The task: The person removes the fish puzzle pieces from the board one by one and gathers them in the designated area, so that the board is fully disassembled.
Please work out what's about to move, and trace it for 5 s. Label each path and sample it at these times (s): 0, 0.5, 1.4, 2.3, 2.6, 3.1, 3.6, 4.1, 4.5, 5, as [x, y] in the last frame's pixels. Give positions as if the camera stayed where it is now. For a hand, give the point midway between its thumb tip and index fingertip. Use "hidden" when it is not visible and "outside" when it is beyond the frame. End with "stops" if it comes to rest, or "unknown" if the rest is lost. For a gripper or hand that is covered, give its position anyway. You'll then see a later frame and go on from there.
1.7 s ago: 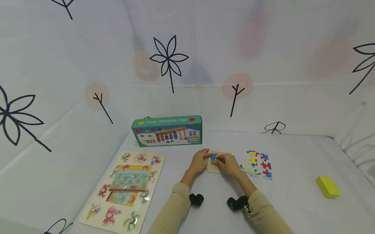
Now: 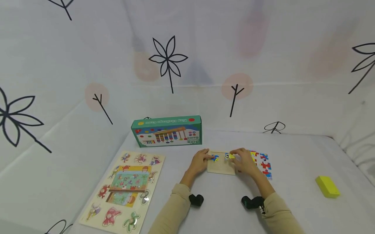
blue and yellow puzzle piece with fish eye: [230, 157] [241, 158] stops
mostly blue corner puzzle piece: [214, 157] [214, 157] [214, 157] [214, 157] [214, 156] [229, 151] [243, 149] [242, 151] [242, 151] hidden
right hand: [236, 157] [248, 158] [248, 160] [220, 157] [219, 157] [234, 151] [248, 149] stops

